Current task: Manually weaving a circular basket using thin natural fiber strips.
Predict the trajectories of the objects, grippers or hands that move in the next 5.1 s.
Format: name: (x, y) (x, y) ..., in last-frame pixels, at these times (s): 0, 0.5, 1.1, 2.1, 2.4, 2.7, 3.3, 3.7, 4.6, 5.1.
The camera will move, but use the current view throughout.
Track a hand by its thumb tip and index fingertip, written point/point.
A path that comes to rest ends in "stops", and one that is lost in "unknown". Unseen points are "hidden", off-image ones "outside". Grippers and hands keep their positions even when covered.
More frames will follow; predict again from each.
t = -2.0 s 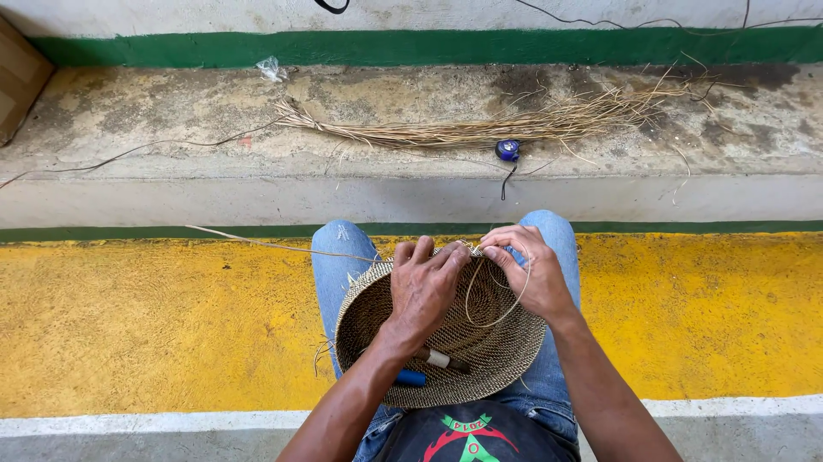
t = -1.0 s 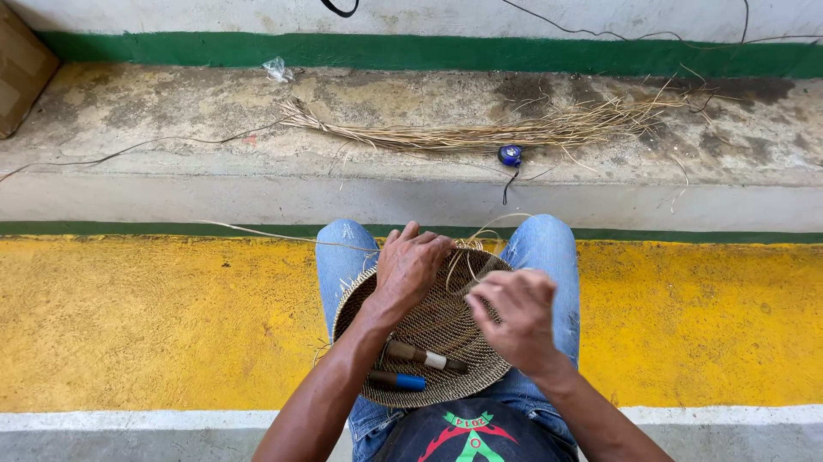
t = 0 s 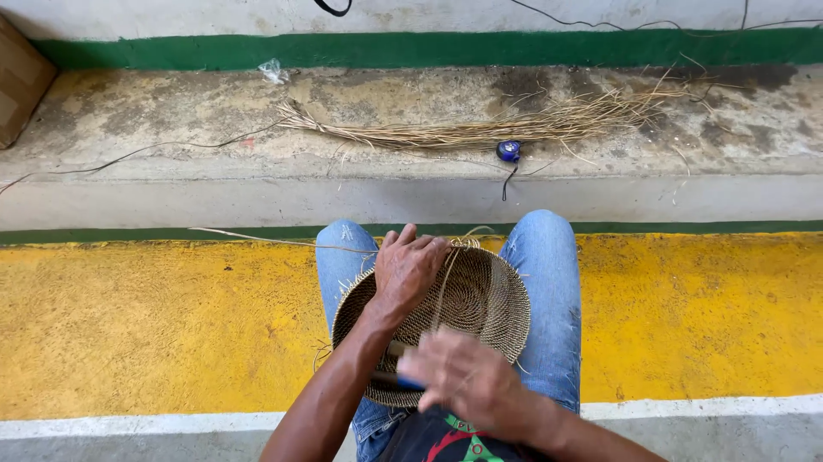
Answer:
round woven basket: (431, 325) (434, 328) (435, 327) (446, 321) (451, 322) (448, 323) (443, 324) (422, 323) stops
thin fiber weaving strip: (440, 303) (454, 283) (444, 334) (526, 449) (539, 457) (516, 426) (490, 415) (390, 337) (426, 350) (443, 391)
left hand: (448, 251)/(445, 241) (451, 258)/(444, 246) (436, 259)/(450, 239) (461, 282)/(476, 260) (461, 282)/(474, 261) (461, 270)/(467, 252) (449, 266)/(453, 248) (382, 270)/(382, 255) (416, 255)/(416, 239) (423, 259)/(427, 243)
right hand: (416, 399)/(400, 374) (446, 317)/(434, 303) (505, 294)/(508, 270) (521, 277)/(521, 269) (534, 286)/(550, 267) (530, 275)/(533, 269) (523, 274)/(527, 259) (593, 263)/(597, 248) (496, 258)/(497, 242) (475, 268)/(482, 239)

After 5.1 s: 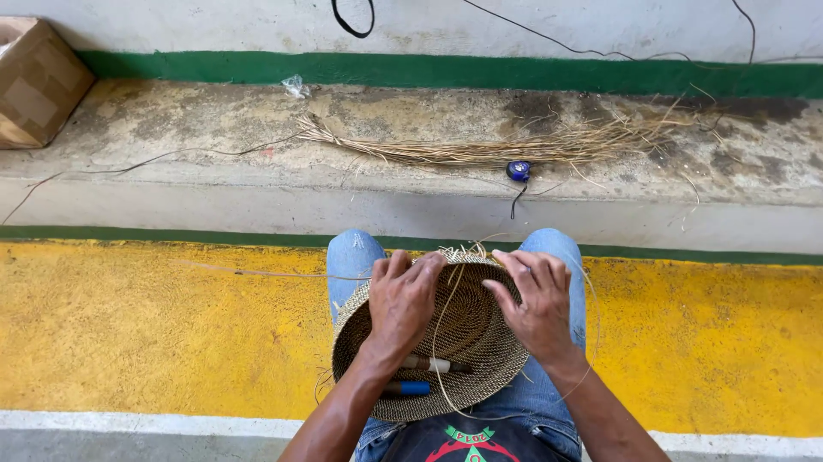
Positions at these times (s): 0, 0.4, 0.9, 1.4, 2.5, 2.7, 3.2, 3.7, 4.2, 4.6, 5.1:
round woven basket: (431, 336) (434, 336) (438, 334) (439, 336) (449, 335) (448, 334) (447, 337) stops
thin fiber weaving strip: (453, 404) (528, 319) (514, 192) (468, 226) (491, 335) (492, 338) (485, 312) (481, 299) (481, 263) (497, 308) (559, 360)
left hand: (435, 272)/(439, 256) (434, 269)/(446, 254) (441, 273)/(476, 251) (443, 270)/(469, 250) (464, 279)/(481, 252) (460, 280)/(475, 255) (462, 278)/(474, 255) (465, 273)/(467, 260) (463, 269)/(460, 262) (457, 267)/(456, 262) (456, 272)/(454, 259)
right hand: (487, 282)/(495, 254) (472, 269)/(477, 261) (475, 249)/(477, 246) (467, 274)/(467, 266) (508, 258)/(509, 250) (504, 257)/(506, 248) (496, 256)/(493, 250) (473, 301)/(476, 286) (443, 339)/(443, 311) (430, 427)/(422, 402) (465, 309)/(450, 293)

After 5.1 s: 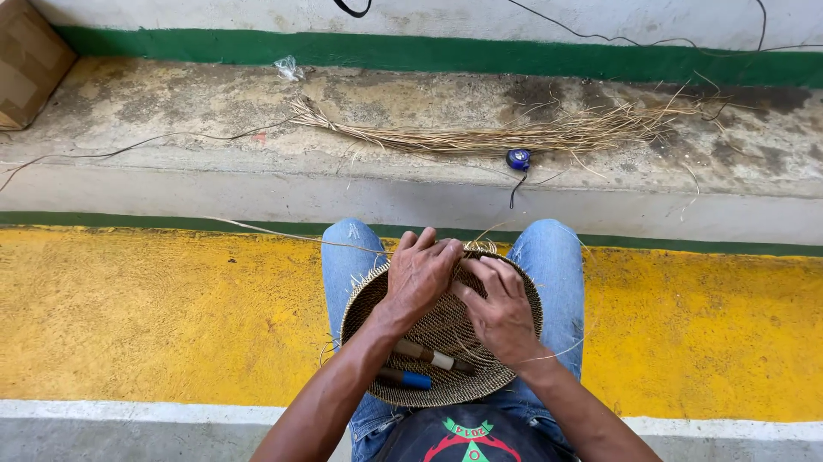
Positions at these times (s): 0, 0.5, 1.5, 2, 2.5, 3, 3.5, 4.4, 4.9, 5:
thin fiber weaving strip: (559, 352) (574, 346) (466, 219) (502, 195) (478, 224) (471, 321) (480, 332) (472, 283) (485, 247) (482, 248)
left hand: (456, 263)/(454, 250) (455, 265)/(460, 243) (444, 261)/(466, 241) (443, 260)/(463, 234) (448, 264)/(459, 251) (445, 260)/(455, 245) (450, 263)/(458, 244) (447, 260)/(456, 243) (448, 261)/(447, 252) (447, 263)/(452, 248)
right hand: (465, 300)/(451, 284) (466, 294)/(452, 279) (472, 197)/(470, 189) (454, 262)/(463, 249) (425, 323)/(436, 297) (474, 236)/(476, 227) (471, 246)/(473, 234) (488, 233)/(496, 205) (472, 254)/(475, 249) (473, 250)/(477, 245)

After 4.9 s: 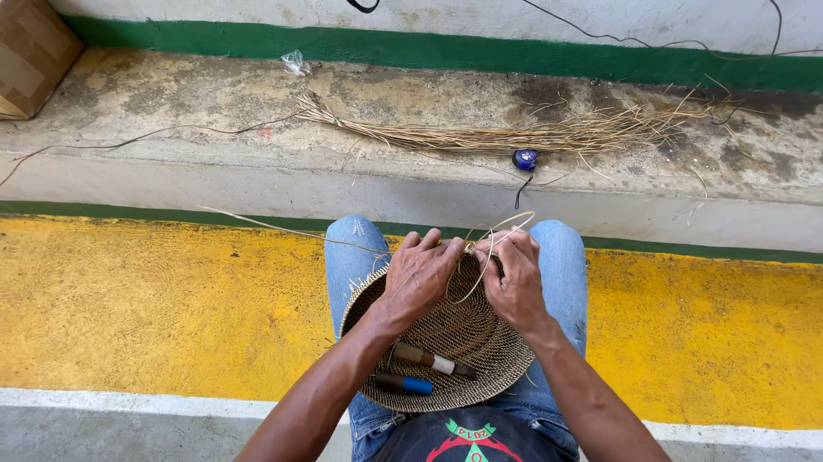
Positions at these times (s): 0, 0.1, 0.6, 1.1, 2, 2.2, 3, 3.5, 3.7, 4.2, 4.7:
thin fiber weaving strip: (491, 246) (488, 247) (478, 248) (464, 292) (456, 233) (468, 241) (467, 223) (447, 298) (451, 316) (460, 272) (460, 266)
left hand: (453, 259)/(453, 251) (452, 262)/(458, 247) (448, 265)/(470, 241) (449, 263)/(469, 243) (449, 257)/(450, 244) (448, 255)/(449, 243) (445, 262)/(463, 230) (452, 247)/(476, 216) (449, 250)/(478, 216) (450, 264)/(472, 230) (450, 262)/(458, 250)
right hand: (478, 253)/(481, 248) (479, 249)/(484, 244) (477, 261)/(482, 250) (445, 391)/(438, 386) (459, 317)/(439, 308) (469, 290)/(453, 280) (477, 249)/(480, 241) (441, 401)/(436, 392) (467, 441)/(458, 444) (482, 220)/(480, 215) (487, 255)/(488, 238)

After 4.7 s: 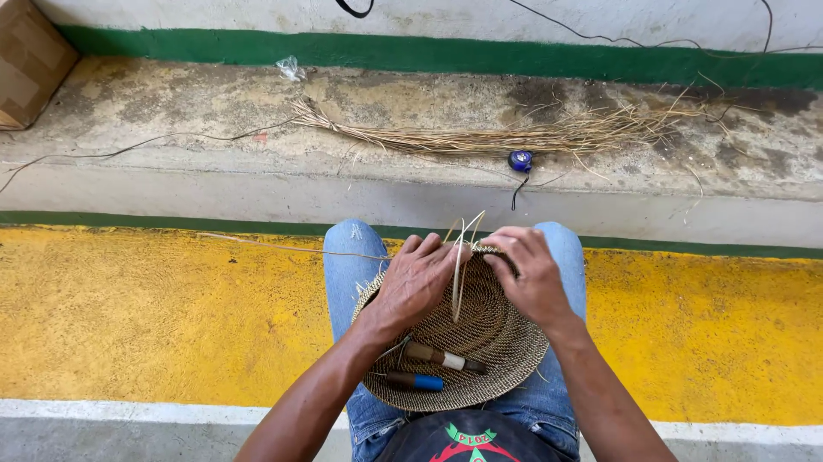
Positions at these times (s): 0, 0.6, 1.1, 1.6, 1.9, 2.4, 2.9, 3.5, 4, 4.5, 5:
thin fiber weaving strip: (459, 269) (478, 270) (478, 267) (480, 269) (478, 273) (479, 270) (473, 264) (457, 254) (436, 257) (448, 318) (637, 263)
left hand: (449, 266)/(457, 254) (457, 260)/(443, 249) (463, 255)/(444, 247) (436, 269)/(437, 245) (440, 266)/(436, 248) (446, 259)/(449, 246) (455, 264)/(460, 249) (452, 269)/(471, 245) (453, 264)/(470, 246) (449, 252)/(458, 245) (435, 247)/(444, 239)
right hand: (486, 258)/(487, 241) (490, 261)/(484, 247) (493, 260)/(484, 248) (489, 258)/(483, 246) (488, 260)/(483, 250) (488, 263)/(483, 248) (477, 266)/(481, 258) (472, 232)/(474, 225) (457, 332)/(439, 326) (471, 398)/(464, 395) (793, 232)/(771, 237)

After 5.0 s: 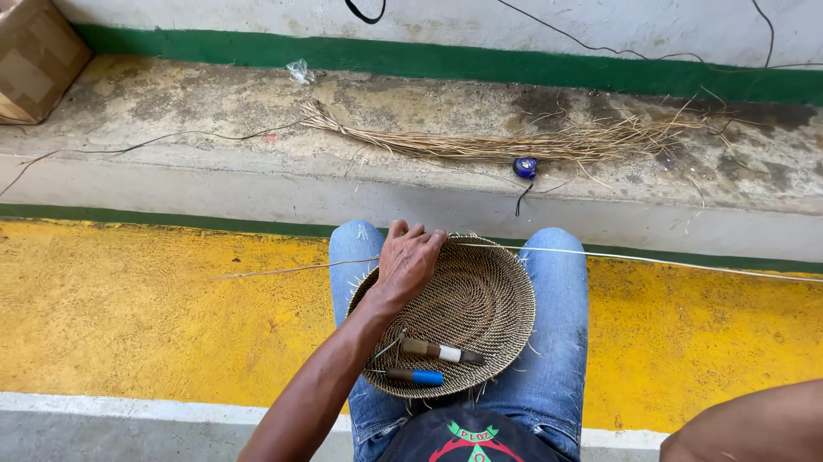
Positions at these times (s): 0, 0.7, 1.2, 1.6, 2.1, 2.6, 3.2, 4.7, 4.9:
thin fiber weaving strip: (630, 258) (597, 433) (570, 432) (488, 333) (502, 270) (495, 150) (493, 151) (536, 332) (536, 339)
left hand: (433, 244)/(441, 235) (457, 260)/(464, 218) (457, 263)/(466, 218) (450, 261)/(461, 240) (454, 265)/(460, 251) (447, 259)/(462, 240) (445, 255)/(455, 237) stops
right hand: (780, 227)/(758, 231) (503, 227)/(504, 221) (489, 237)/(490, 229) (483, 247)/(483, 228) (474, 252)/(476, 248) (467, 237)/(476, 222) (450, 305)/(456, 296) (463, 227)/(462, 221) (462, 231)/(462, 226)

